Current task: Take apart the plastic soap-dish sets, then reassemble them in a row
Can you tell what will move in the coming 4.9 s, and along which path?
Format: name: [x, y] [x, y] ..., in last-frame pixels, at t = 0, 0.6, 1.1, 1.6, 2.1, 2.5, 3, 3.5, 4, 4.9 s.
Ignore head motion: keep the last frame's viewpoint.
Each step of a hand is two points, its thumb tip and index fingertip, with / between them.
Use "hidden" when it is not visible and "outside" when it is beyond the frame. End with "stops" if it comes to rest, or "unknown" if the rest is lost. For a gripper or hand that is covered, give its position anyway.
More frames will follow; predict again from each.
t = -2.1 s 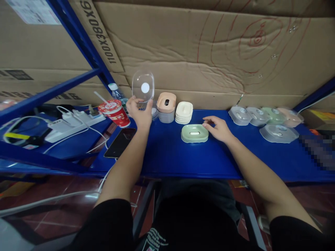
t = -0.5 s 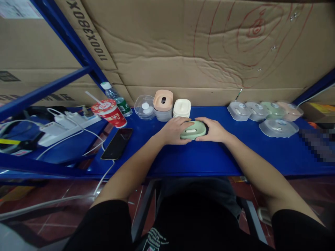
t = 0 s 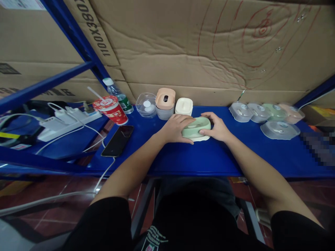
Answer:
green soap dish base: [196, 127] [196, 109] [167, 96] stops
cream soap dish tray: [199, 138] [199, 138] [199, 138] [195, 136] [195, 135] [195, 135] [196, 134] [201, 119] [198, 101] [182, 104]
left hand: [193, 142]/[195, 122] [186, 122]/[182, 113] [170, 107]/[166, 96] [170, 107]/[164, 99] [167, 106]/[159, 97] [166, 105]/[157, 95] [167, 107]/[155, 93] [188, 125]/[190, 120] [179, 114]/[175, 102] [172, 110]/[166, 98]
right hand: [198, 133]/[200, 116] [221, 108]/[211, 104] [194, 136]/[192, 125] [199, 149]/[191, 129] [198, 148]/[191, 128] [198, 147]/[191, 128] [200, 146]/[192, 125] [200, 130]/[202, 115] [191, 111]/[194, 109] [176, 113]/[184, 100]

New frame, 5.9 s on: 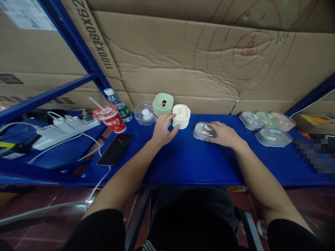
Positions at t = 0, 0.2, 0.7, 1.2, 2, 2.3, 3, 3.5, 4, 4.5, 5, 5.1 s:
clear plastic lid: [204, 129] [196, 134] [177, 130] [132, 104] [142, 112] stops
gray soap dish base: [204, 132] [196, 139] [194, 139] [194, 139] [195, 139] [194, 136] [194, 132] [196, 124] [162, 101] stops
cream soap dish tray: hidden hidden hidden hidden hidden hidden [197, 146] [197, 146] [196, 144] [200, 131] [181, 109] [181, 109]
left hand: [179, 126]/[177, 116] [188, 139]/[188, 125] [174, 124]/[173, 120] [132, 107]/[130, 105] [139, 106]/[132, 107] unknown
right hand: [206, 139]/[205, 125] [201, 144]/[197, 130] [206, 130]/[213, 108] [201, 132]/[200, 121] [198, 152]/[192, 131] [197, 148]/[194, 124] [197, 140]/[196, 125] [212, 134]/[210, 109] [203, 156]/[198, 142] [203, 140]/[204, 139] [189, 118]/[185, 117] [188, 117]/[184, 116]

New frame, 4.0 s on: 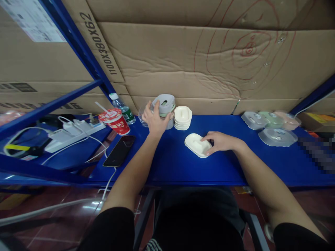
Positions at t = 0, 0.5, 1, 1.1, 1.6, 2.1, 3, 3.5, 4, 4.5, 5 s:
cream soap dish tray: [198, 145] [201, 132] [183, 111] stops
clear plastic lid: [254, 119] [254, 119] [254, 119] [254, 119] [258, 119] [228, 122] [200, 135] [168, 121] [147, 112] stops
gray soap dish base: [254, 123] [254, 123] [254, 123] [254, 123] [259, 124] [228, 126] [201, 142] [201, 139] [200, 139] [200, 138] [202, 135]
left hand: [171, 115]/[159, 102] [170, 117]/[154, 102] [170, 118]/[154, 103] [171, 118]/[155, 104] [172, 117]/[154, 103] [175, 121]/[159, 104] [183, 131]/[186, 128] unknown
right hand: [206, 156]/[200, 143] [205, 141]/[206, 140] [191, 119]/[187, 119] [190, 119]/[186, 118] [234, 116]/[239, 108] [224, 123]/[232, 117] [210, 142]/[200, 126] [206, 130]/[205, 122] [203, 149]/[198, 131] [203, 149]/[196, 130] [209, 142]/[202, 131]

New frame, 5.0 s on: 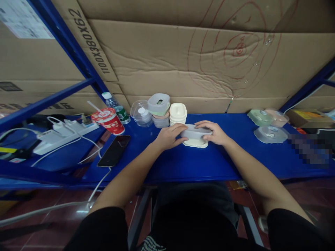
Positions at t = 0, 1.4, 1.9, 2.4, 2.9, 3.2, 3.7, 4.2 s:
gray soap dish base: [196, 132] [159, 96] stops
cream soap dish tray: [196, 143] [196, 143] [193, 136] [194, 121] [187, 110] [180, 109] stops
clear plastic lid: [271, 132] [271, 132] [271, 132] [271, 132] [271, 132] [271, 132] [271, 132] [279, 131]
gray soap dish base: [271, 136] [271, 136] [271, 136] [271, 136] [271, 136] [271, 136] [271, 136] [279, 135]
left hand: [188, 139]/[188, 128] [158, 102]/[147, 93] [184, 132]/[183, 123] [185, 128]/[182, 129] [185, 123]/[183, 122] [179, 120]/[180, 114] [177, 119]/[178, 111] [179, 122]/[181, 113]
right hand: [203, 139]/[196, 128] [196, 138]/[193, 126] [198, 148]/[192, 131] [211, 124]/[201, 118] [193, 137]/[194, 115] [195, 134]/[195, 117] [201, 128]/[201, 116] [236, 122]/[247, 115]

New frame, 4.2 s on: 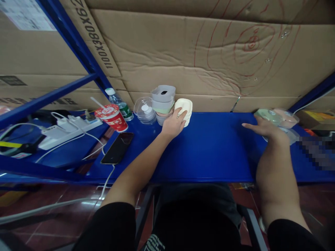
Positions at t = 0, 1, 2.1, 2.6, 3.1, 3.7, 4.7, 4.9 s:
clear plastic lid: [289, 134] [207, 136] [126, 92] [136, 102] [144, 109] stops
gray soap dish base: [289, 138] [206, 140] [198, 138] [198, 138] [198, 137] [198, 135] [198, 132] [198, 131]
left hand: [183, 121]/[186, 112] [198, 149]/[199, 127] [138, 103]/[140, 89] unknown
right hand: [242, 122]/[253, 116] [202, 133]/[203, 122] [207, 126]/[206, 119] [204, 129]/[202, 124] [202, 150]/[196, 128] [200, 146]/[197, 124] [202, 140]/[198, 124] [204, 136]/[200, 123]

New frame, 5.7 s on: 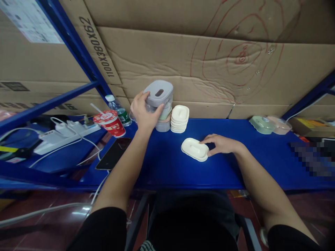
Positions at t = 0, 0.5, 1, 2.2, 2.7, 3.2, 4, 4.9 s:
cream soap dish tray: [195, 149] [195, 142] [192, 110] [180, 111] stops
clear plastic lid: [261, 123] [261, 123] [261, 123] [261, 123] [260, 122] [218, 132] [197, 139] [185, 125]
green soap dish base: [261, 126] [261, 126] [261, 126] [261, 126] [260, 126] [221, 136] [200, 143] [197, 142]
pink soap dish with clear lid: [279, 125] [279, 125] [279, 125] [279, 125] [275, 122] [233, 125] [227, 126] [227, 126]
left hand: [163, 106]/[149, 93] [165, 104]/[149, 87] [165, 112]/[148, 97] [173, 119]/[154, 102] [173, 120]/[158, 104] [177, 122]/[166, 106] [197, 153]/[197, 131] [179, 128]/[180, 122]
right hand: [207, 157]/[199, 146] [204, 151]/[203, 149] [197, 121]/[197, 121] [248, 122]/[261, 113] [263, 119]/[274, 119] [224, 131]/[229, 124] [202, 146]/[197, 126] [206, 133]/[206, 125]

